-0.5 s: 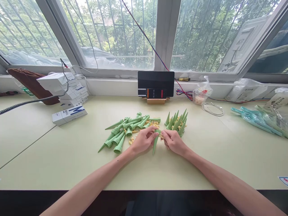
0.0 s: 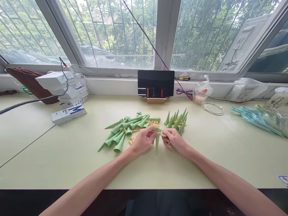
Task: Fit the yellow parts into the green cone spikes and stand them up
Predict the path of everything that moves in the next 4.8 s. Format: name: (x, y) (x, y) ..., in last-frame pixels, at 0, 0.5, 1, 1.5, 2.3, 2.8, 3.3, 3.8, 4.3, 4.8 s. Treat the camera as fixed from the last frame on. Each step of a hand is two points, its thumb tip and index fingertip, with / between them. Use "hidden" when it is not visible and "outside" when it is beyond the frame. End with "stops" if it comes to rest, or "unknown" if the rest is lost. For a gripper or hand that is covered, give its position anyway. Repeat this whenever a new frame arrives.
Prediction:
yellow valve stem: (163, 135) (161, 133) (159, 134) (158, 134) (159, 136) (157, 132) (158, 134) (158, 135) (159, 135) (160, 136)
left hand: (159, 133)/(160, 131) (159, 129)/(158, 131) (158, 127)/(156, 132) (158, 129)/(157, 134) (159, 131)/(161, 129) (156, 127)/(156, 130) (156, 127)/(156, 132) (156, 128)/(155, 135) (158, 130)/(158, 131) (158, 131)/(159, 130)
right hand: (161, 130)/(166, 139) (161, 128)/(161, 133) (158, 136)/(158, 138) (158, 136)/(159, 142) (159, 134)/(161, 141) (159, 132)/(157, 135) (158, 135)/(157, 138) (159, 135)/(162, 142) (160, 132)/(165, 141) (160, 131)/(161, 140)

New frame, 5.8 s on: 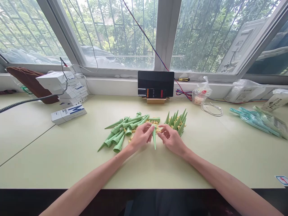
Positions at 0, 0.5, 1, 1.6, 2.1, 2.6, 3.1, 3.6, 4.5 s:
left hand: (155, 126)/(155, 130) (156, 126)/(154, 133) (157, 129)/(155, 135) (158, 130)/(157, 133) (157, 131)/(159, 129) (158, 130)/(159, 127) (157, 127)/(156, 129) (158, 130)/(158, 130) (159, 133)/(159, 130)
right hand: (158, 133)/(157, 129) (159, 134)/(157, 136) (160, 136)/(160, 141) (158, 136)/(159, 143) (159, 135)/(160, 144) (159, 132)/(160, 141) (158, 134)/(158, 136) (159, 133)/(164, 142) (161, 131)/(164, 139)

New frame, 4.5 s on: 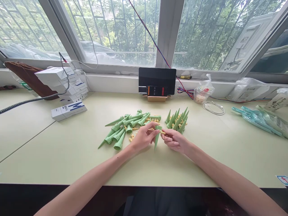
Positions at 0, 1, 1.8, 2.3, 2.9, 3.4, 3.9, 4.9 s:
yellow valve stem: (162, 133) (160, 132) (160, 133) (159, 134) (159, 132) (156, 134) stops
left hand: (160, 131)/(159, 128) (158, 127)/(158, 130) (159, 128)/(160, 127) (160, 129)/(161, 127) (157, 131)/(157, 132) (155, 131)/(156, 130) (146, 119)/(149, 117) (145, 128)/(145, 132)

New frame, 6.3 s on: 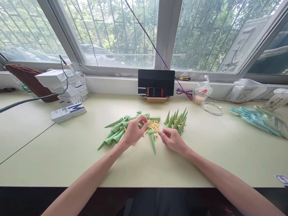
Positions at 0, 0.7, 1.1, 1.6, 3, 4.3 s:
small yellow valve cap: (148, 122) (158, 129) (159, 130) (157, 130) (162, 129) (161, 128)
left hand: (149, 123)/(147, 123) (156, 133)/(158, 134) (157, 133)/(161, 132) (156, 132)/(158, 131) (153, 127)/(151, 134) (153, 128)/(153, 129)
right hand: (159, 132)/(165, 140) (159, 132)/(157, 132) (159, 132)/(157, 130) (160, 131)/(158, 131) (163, 126)/(162, 131) (162, 127)/(160, 129)

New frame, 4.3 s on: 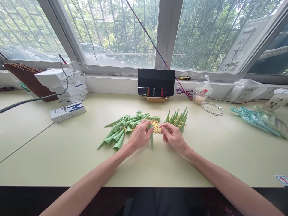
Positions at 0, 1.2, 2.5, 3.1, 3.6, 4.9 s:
left hand: (153, 127)/(153, 129) (155, 124)/(154, 123) (157, 128)/(155, 123) (158, 130)/(157, 125) (159, 132)/(155, 128) (159, 132)/(157, 126)

